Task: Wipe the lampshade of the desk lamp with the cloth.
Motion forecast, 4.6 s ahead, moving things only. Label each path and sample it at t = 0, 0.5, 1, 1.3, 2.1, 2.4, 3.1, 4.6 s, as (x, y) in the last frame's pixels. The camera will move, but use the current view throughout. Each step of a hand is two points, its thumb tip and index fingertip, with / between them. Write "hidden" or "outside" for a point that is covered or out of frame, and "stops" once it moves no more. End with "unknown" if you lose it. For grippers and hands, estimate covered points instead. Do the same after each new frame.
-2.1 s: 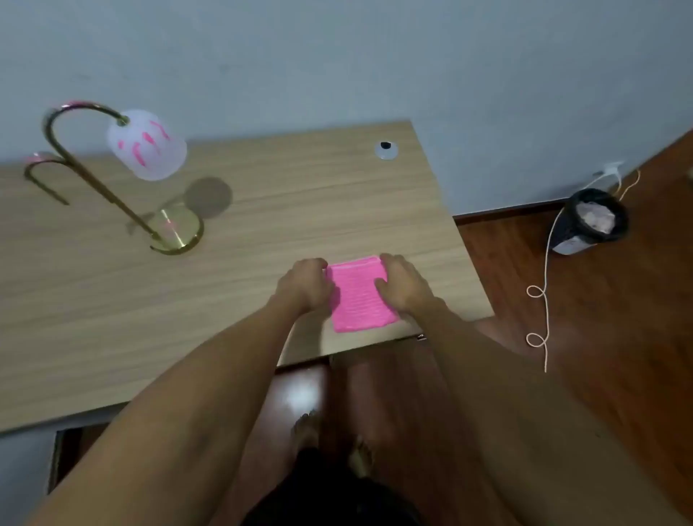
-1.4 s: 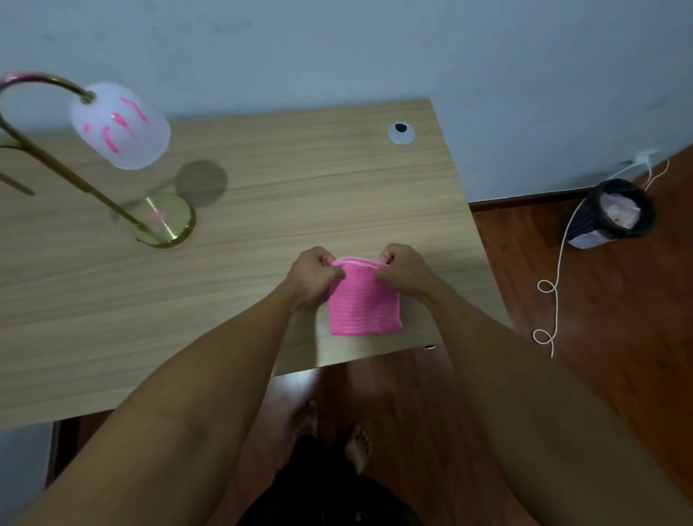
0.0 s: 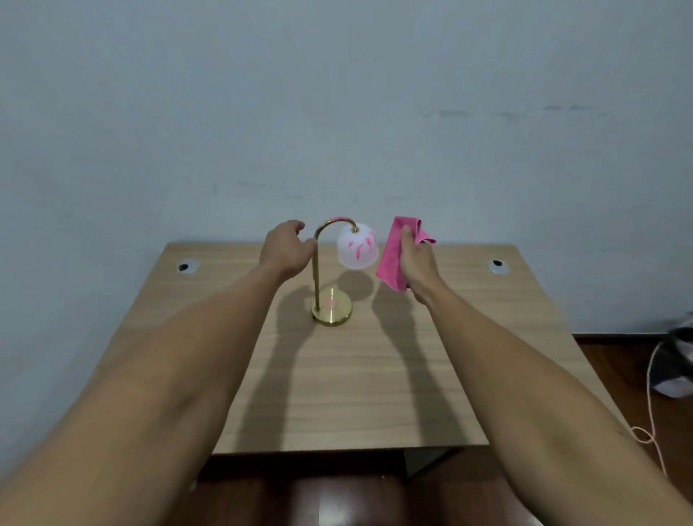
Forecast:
pink cloth: (401, 252) (368, 234) (367, 237) (384, 239) (350, 252) (353, 256) (345, 249) (363, 255)
left hand: (314, 240)/(299, 225) (318, 237)/(317, 247) stops
right hand: (406, 227)/(393, 245) (361, 236)/(363, 238) (355, 240)/(366, 233) (382, 232)/(368, 241) (332, 273)/(351, 242) (334, 284)/(345, 252) (332, 275)/(336, 241) (340, 262)/(367, 245)

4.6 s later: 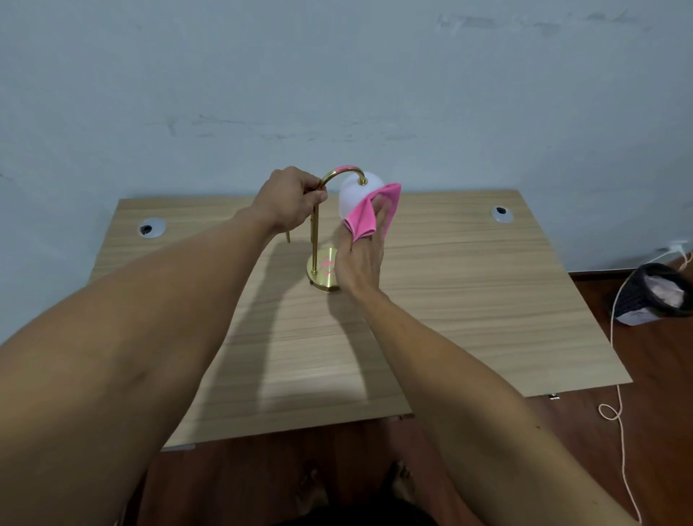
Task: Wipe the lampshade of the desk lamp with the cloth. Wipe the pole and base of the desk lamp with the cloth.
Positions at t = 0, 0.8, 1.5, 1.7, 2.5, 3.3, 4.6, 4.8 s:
pink cloth: (374, 213) (358, 230) (364, 260) (384, 273) (409, 176) (355, 176) (342, 179) (341, 176)
left hand: (319, 194)/(321, 202) (320, 194)/(322, 202) (319, 196)/(322, 202) (320, 194)/(321, 203) (321, 194)/(322, 203) (323, 195)/(325, 202) (295, 235)/(291, 231) (293, 234)/(289, 232)
right hand: (347, 223)/(378, 200) (344, 262)/(351, 225) (362, 271)/(362, 254) (402, 249)/(393, 256) (413, 168)/(393, 173) (347, 161)/(339, 156) (323, 200)/(328, 175) (325, 190)/(332, 165)

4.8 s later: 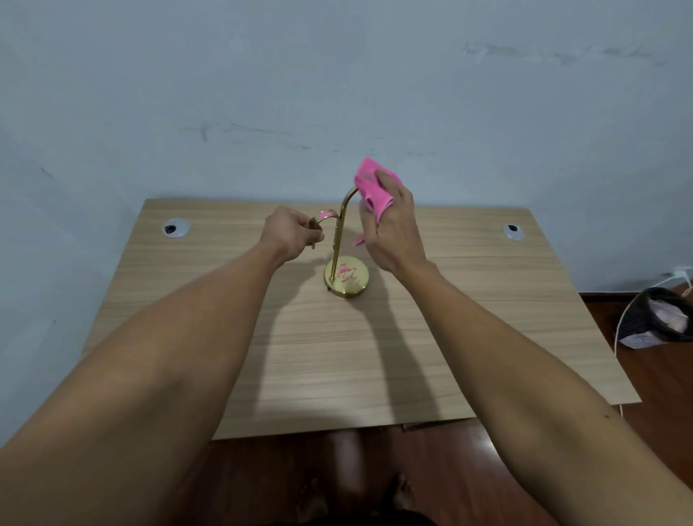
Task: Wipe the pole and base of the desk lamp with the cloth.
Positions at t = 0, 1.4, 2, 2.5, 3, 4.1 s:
pink cloth: (375, 188) (367, 203) (383, 225) (357, 201) (328, 222) (349, 225)
left hand: (321, 240)/(317, 238) (320, 238)/(319, 238) (319, 239)/(318, 239) (319, 240)/(318, 239) (308, 248)/(314, 247) (326, 251)/(324, 246)
right hand: (359, 199)/(365, 177) (385, 180)/(366, 187) (412, 215)/(396, 225) (351, 207)/(341, 196) (314, 237)/(323, 204) (338, 229)/(332, 210)

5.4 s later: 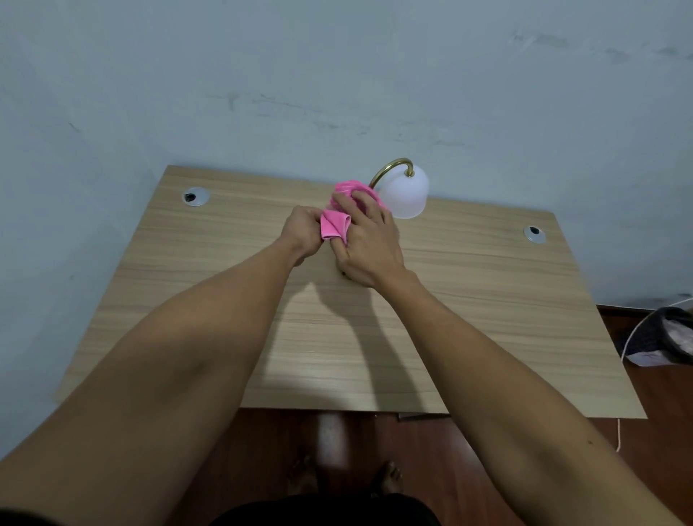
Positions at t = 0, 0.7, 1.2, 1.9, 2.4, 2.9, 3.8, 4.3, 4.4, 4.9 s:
pink cloth: (348, 209) (363, 211) (407, 270) (373, 245) (380, 251) (375, 249) (374, 266) (371, 245) (376, 251) (378, 264)
left hand: (333, 233)/(338, 232) (339, 238)/(339, 230) (349, 248)/(336, 239) (360, 239)/(359, 232) stops
right hand: (332, 233)/(331, 211) (359, 216)/(349, 198) (415, 252)/(399, 269) (356, 245)/(347, 253) (371, 256)/(360, 254) (362, 255)/(354, 258) (361, 282)/(353, 272) (357, 254)/(344, 253) (369, 260)/(358, 247) (362, 280)/(356, 259)

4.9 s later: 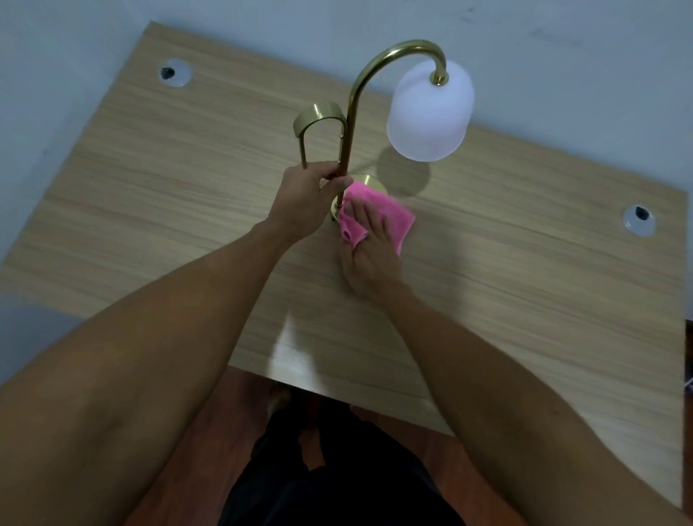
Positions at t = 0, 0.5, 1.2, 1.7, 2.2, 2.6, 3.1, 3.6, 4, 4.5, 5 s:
pink cloth: (376, 216) (394, 223) (362, 235) (355, 236) (412, 207) (361, 239) (347, 277) (377, 240) (337, 236) (394, 240) (316, 250)
right hand: (346, 233)/(349, 202) (367, 232)/(365, 218) (323, 240)/(347, 216) (331, 266)/(339, 231) (413, 184)/(400, 204) (328, 224)/(364, 212) (366, 257)/(352, 258) (383, 231)/(368, 225) (319, 249)/(332, 230) (392, 222)/(386, 227) (322, 228)/(317, 227)

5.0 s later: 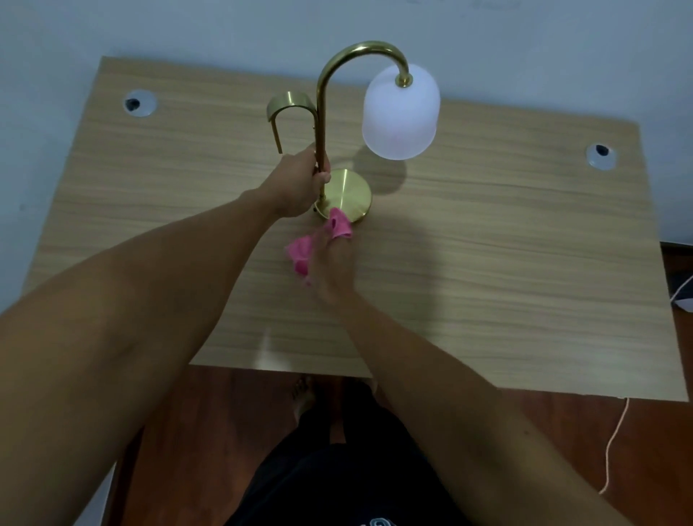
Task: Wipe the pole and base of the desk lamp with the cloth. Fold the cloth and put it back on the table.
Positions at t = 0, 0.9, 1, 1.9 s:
pink cloth: (319, 244) (377, 266) (396, 272) (520, 309)
left hand: (326, 172)/(325, 172) (338, 249)/(349, 251) (358, 249)/(367, 253) (493, 288)/(489, 292)
right hand: (321, 221)/(315, 223) (407, 246)/(387, 247) (422, 256)/(413, 255) (555, 296)/(549, 300)

